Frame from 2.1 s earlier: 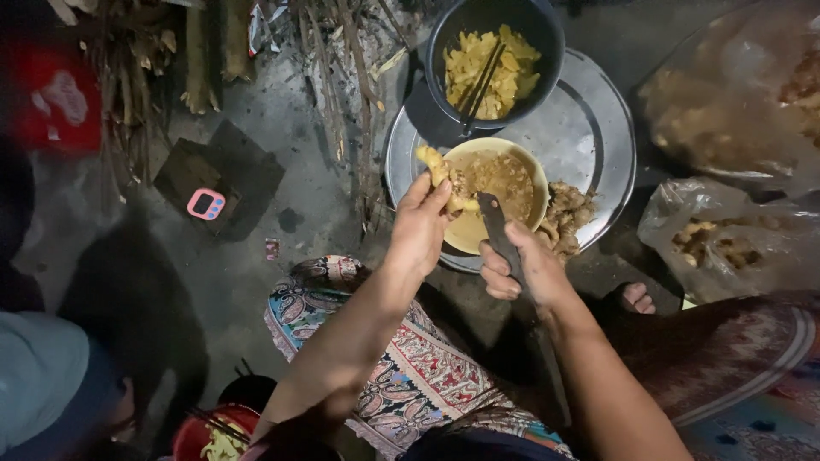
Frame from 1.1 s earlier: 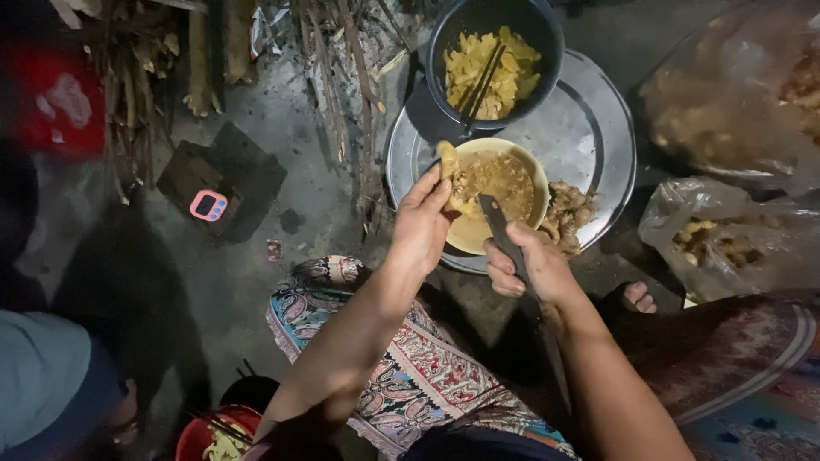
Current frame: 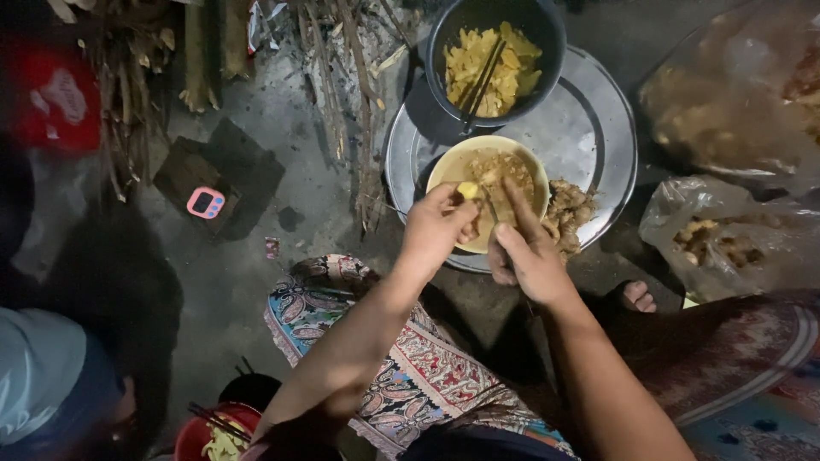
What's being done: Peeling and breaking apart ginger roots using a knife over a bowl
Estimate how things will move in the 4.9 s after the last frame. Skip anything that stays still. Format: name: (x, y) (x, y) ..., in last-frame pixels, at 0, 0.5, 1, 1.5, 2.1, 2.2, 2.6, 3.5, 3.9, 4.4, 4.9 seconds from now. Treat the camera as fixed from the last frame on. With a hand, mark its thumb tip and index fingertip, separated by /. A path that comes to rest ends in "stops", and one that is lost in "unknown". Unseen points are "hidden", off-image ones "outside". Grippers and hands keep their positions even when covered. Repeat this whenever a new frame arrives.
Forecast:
partly peeled ginger root: (468, 195) (473, 200) (476, 202) (477, 203) (473, 197) (472, 198) (474, 198) (476, 203) (477, 204) (475, 207) (473, 220)
left hand: (476, 207)/(471, 190) (477, 213)/(475, 184) (484, 218)/(478, 191) (481, 217)/(476, 191) (478, 216)/(475, 189) (472, 215)/(473, 189) (475, 216)/(484, 186) (475, 219)/(476, 195) (477, 224)/(475, 200) (478, 221)/(476, 198) (475, 207)/(466, 188)
right hand: (505, 225)/(501, 180) (516, 218)/(503, 181) (522, 212)/(502, 182) (535, 198)/(512, 233) (511, 219)/(505, 185) (502, 227)/(503, 186) (507, 227)/(503, 181) (507, 226)/(504, 184) (517, 224)/(506, 186) (513, 222)/(503, 185) (516, 217)/(499, 184)

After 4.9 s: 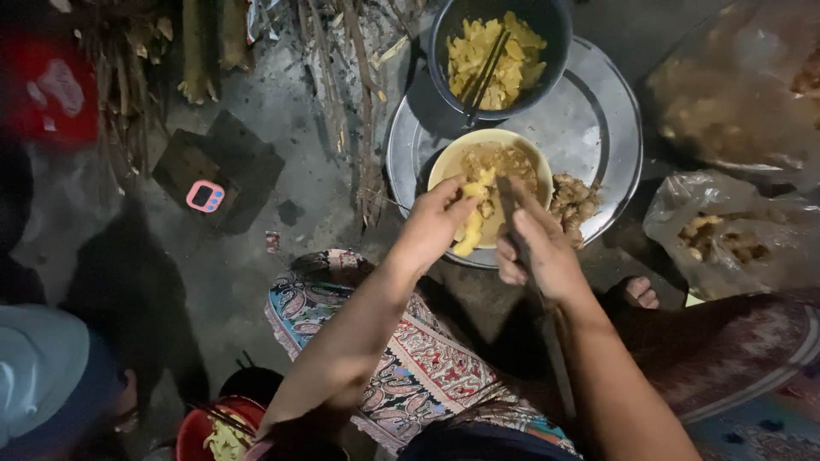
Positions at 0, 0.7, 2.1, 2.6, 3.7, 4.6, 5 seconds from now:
partly peeled ginger root: (474, 213) (470, 211) (450, 225) (450, 227) (463, 215) (450, 221) (454, 220)
left hand: (476, 200)/(467, 180) (470, 196)/(470, 167) (459, 202)/(472, 186) (461, 205)/(474, 185) (471, 183)/(472, 181) (463, 187)/(468, 185) (463, 184)/(466, 206)
right hand: (518, 210)/(500, 176) (513, 217)/(490, 185) (485, 248)/(497, 193) (487, 246)/(502, 196) (519, 218)/(510, 176) (500, 230)/(498, 181) (502, 225)/(492, 184)

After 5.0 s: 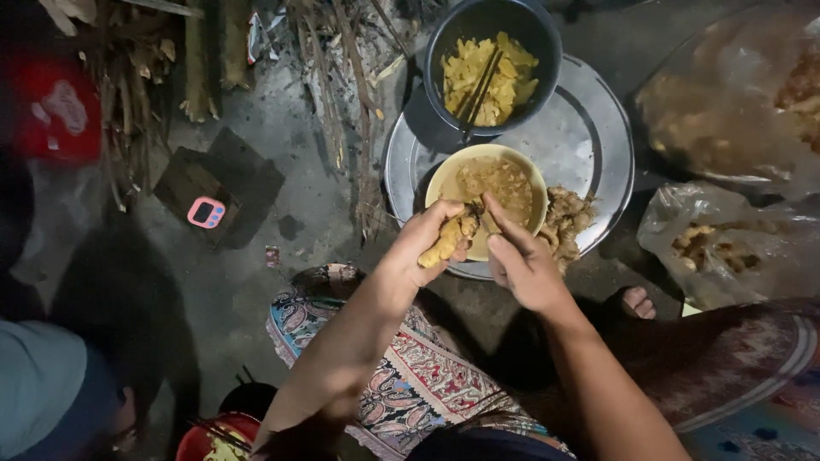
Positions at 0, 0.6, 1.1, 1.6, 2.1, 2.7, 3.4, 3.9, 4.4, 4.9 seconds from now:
partly peeled ginger root: (450, 236) (448, 234) (467, 238) (472, 237) (472, 232) (463, 228) (462, 230) (459, 234) (456, 235) (460, 228)
long dark knife: (524, 305) (526, 303) (528, 303) (532, 302) (533, 303) (532, 305) (530, 305) (530, 308) (533, 304) (518, 278)
left hand: (458, 200)/(462, 221) (453, 203)/(457, 219) (461, 214)/(468, 206) (468, 219)/(473, 203) (470, 214)/(474, 195) (459, 209)/(468, 197) (459, 209)/(467, 195) (460, 207)/(465, 199) (458, 209)/(466, 200) (461, 199)/(463, 190)
right hand: (496, 240)/(487, 201) (507, 229)/(490, 222) (515, 213)/(512, 261) (527, 211)/(518, 261) (528, 208)/(516, 261) (515, 216)/(503, 254) (511, 229)/(487, 199) (503, 240)/(493, 199) (513, 226)/(491, 201) (503, 220)/(504, 222)

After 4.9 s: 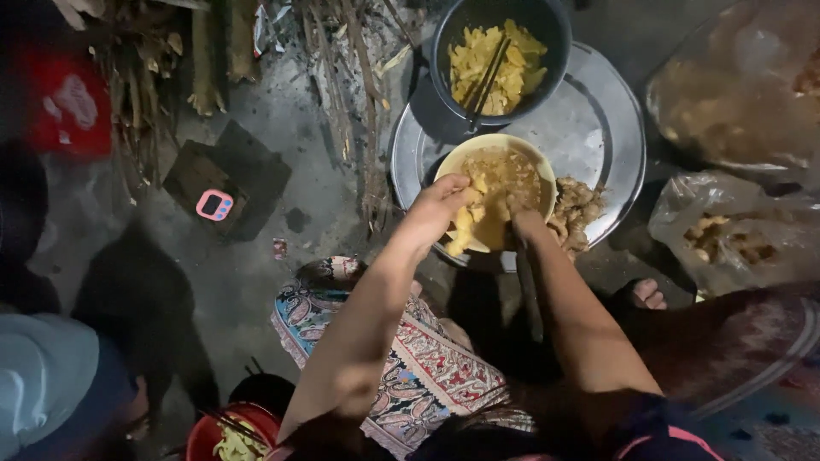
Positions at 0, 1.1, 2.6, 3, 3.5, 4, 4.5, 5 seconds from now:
partly peeled ginger root: (466, 220) (460, 209) (467, 196) (467, 199) (468, 191) (461, 190) stops
long dark knife: (525, 271) (527, 302) stops
left hand: (467, 191)/(468, 182) (466, 183)/(464, 177) (467, 187)/(448, 172) (466, 190)/(448, 176) (470, 194)/(455, 169) (470, 206)/(451, 184) (468, 210)/(451, 188) (469, 206)/(455, 183)
right hand: (510, 212)/(511, 215) (497, 236)/(497, 195) (496, 220)/(483, 185) (500, 221)/(482, 190) (501, 221)/(487, 188) (497, 223)/(486, 190) (498, 226)/(489, 193) (498, 227)/(491, 185)

